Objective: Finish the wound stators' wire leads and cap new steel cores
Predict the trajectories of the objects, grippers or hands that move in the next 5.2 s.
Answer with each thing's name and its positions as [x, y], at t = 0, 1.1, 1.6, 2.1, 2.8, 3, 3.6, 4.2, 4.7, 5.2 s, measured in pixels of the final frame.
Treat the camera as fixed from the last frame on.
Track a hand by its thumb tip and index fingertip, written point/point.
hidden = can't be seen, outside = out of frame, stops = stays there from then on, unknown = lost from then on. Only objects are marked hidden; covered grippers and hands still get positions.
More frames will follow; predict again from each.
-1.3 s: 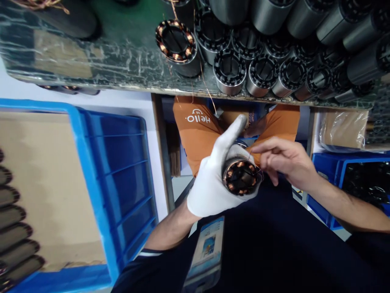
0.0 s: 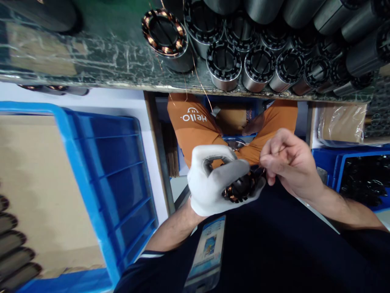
copper-wound stator: [239, 186] [233, 169] [246, 188] [266, 168] [275, 189] [271, 197] [255, 190] [211, 184] [149, 175] [117, 50]
left hand: [261, 191]/[243, 162] [246, 168]/[243, 159] [255, 185]/[257, 172] [269, 208]/[260, 178] [274, 188]/[274, 187] [273, 190]/[274, 191] [264, 194]/[265, 186] [225, 194]/[224, 166] [171, 173]/[155, 153] [148, 65]/[102, 28]
right hand: [252, 169]/[272, 154] [263, 163]/[252, 165] [260, 179]/[271, 185] [274, 168]/[287, 175] [281, 200]/[296, 199] [285, 193]/[303, 202] [277, 203]/[290, 189] [228, 182]/[224, 159] outside unknown

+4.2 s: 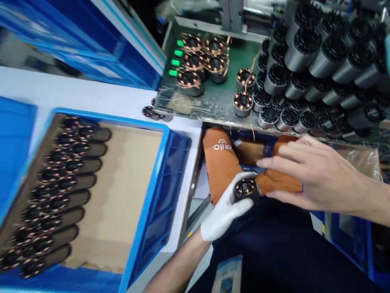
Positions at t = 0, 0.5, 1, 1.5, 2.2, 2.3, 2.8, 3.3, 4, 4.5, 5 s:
copper-wound stator: [246, 190] [206, 176] [216, 108] [222, 85] stops
copper-wound stator: [217, 68] [215, 66] [212, 81] [284, 164] [271, 168] [273, 167] [278, 164] [293, 165] [283, 155] [282, 159] [280, 170]
left hand: [254, 202]/[253, 180] [215, 179]/[206, 163] [223, 113]/[210, 98] [257, 177]/[245, 127] [277, 193]/[279, 173] [280, 192]/[280, 172] [289, 191]/[279, 171] [287, 176]/[281, 180] [298, 182]/[277, 155] [301, 186]/[274, 162] [293, 197]/[271, 161]
right hand: [264, 185]/[262, 169] [220, 81]/[221, 81] [239, 121]/[245, 118] [280, 181]/[280, 181] [297, 173]/[285, 169] [299, 170]/[288, 166] [297, 186]/[291, 189] [305, 216]/[298, 218] [282, 192]/[285, 190] [306, 187]/[304, 205] [286, 184]/[300, 199]

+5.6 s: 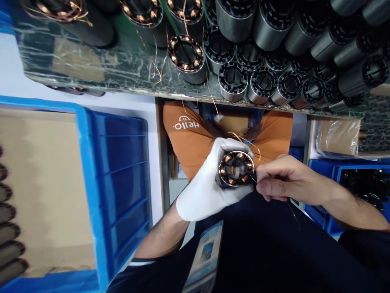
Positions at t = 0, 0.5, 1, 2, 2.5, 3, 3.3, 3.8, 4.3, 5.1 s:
copper-wound stator: [236, 169] [238, 170] [246, 176] [230, 172] [247, 194] [259, 178] [258, 187] [261, 182] [275, 179] [163, 176]
copper-wound stator: [73, 16] [73, 16] [73, 16] [73, 16] [73, 16] hidden hidden hidden hidden outside
left hand: [256, 185]/[247, 152] [264, 180]/[250, 137] [265, 180]/[249, 152] [241, 173]/[240, 162] [260, 191]/[261, 177] [264, 216]/[247, 190] [263, 194]/[267, 198] [269, 189]/[266, 190] [269, 185]/[269, 178] [167, 179]/[165, 161]
right hand: [255, 204]/[271, 203] [259, 163]/[253, 168] [251, 156]/[256, 163] [269, 150]/[258, 140] [261, 182]/[278, 187] [270, 177]/[283, 185] [285, 180]/[292, 192] [276, 190]/[297, 197] [275, 190]/[290, 193] outside/[78, 39]

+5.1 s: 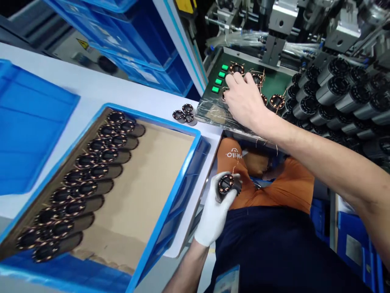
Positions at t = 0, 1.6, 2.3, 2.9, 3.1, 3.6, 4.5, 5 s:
copper-wound stator: [229, 186] [252, 119] stops
copper-wound stator: [232, 96] [283, 181] [290, 178] [298, 175] [301, 178] [285, 181] [293, 187] [291, 203]
left hand: [235, 187]/[229, 175] [298, 204]/[290, 167] unknown
right hand: [225, 98]/[227, 110] [316, 184]/[302, 179] [313, 201]/[310, 204] [309, 205]/[321, 218] [312, 206]/[327, 219] [305, 201]/[305, 197] [318, 189]/[324, 185] [297, 199]/[281, 189]

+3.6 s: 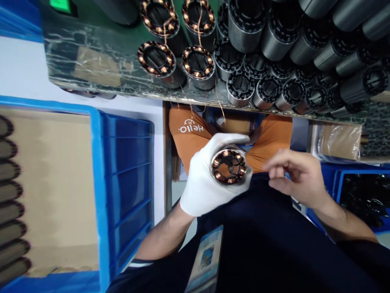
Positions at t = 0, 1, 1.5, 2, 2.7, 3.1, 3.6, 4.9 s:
copper-wound stator: [229, 165] [226, 180] [248, 184] [251, 174] [256, 180] [260, 188] [257, 183] [117, 43]
copper-wound stator: [117, 9] hidden hidden hidden hidden hidden hidden [207, 194]
left hand: [248, 169]/[244, 141] [250, 185]/[244, 170] [248, 179]/[252, 170] [250, 161]/[251, 187] [257, 180]/[270, 171] [265, 189]/[265, 194] [271, 195]/[265, 182] [135, 56]/[93, 10]
right hand: [260, 183]/[261, 177] [272, 169]/[277, 164] [260, 174]/[241, 167] [268, 181]/[287, 186] [285, 197]/[276, 174] [277, 179]/[294, 193] [272, 186]/[282, 197] [208, 213]/[204, 210]

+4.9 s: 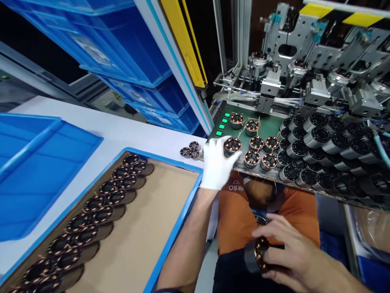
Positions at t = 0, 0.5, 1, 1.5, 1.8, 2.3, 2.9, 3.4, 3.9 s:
copper-wound stator: [232, 146] [242, 143] stops
copper-wound stator: [257, 255] [287, 244] [282, 225] [299, 225] [282, 213] [288, 220] [276, 219] [295, 256] [289, 245]
left hand: [236, 151]/[230, 137] [285, 257]/[277, 197] [304, 249]/[301, 212] [322, 233]/[302, 222] [310, 226]/[289, 207] [306, 232]/[298, 219] [296, 222]/[284, 213] [323, 268]/[300, 231] [300, 247]/[302, 233]
right hand: [265, 274]/[262, 268] [298, 257]/[294, 254] [328, 237]/[316, 235] outside [349, 277]/[334, 271] [309, 250]/[326, 272] [329, 270]/[337, 281] [301, 226]/[306, 234] [312, 240]/[308, 246]

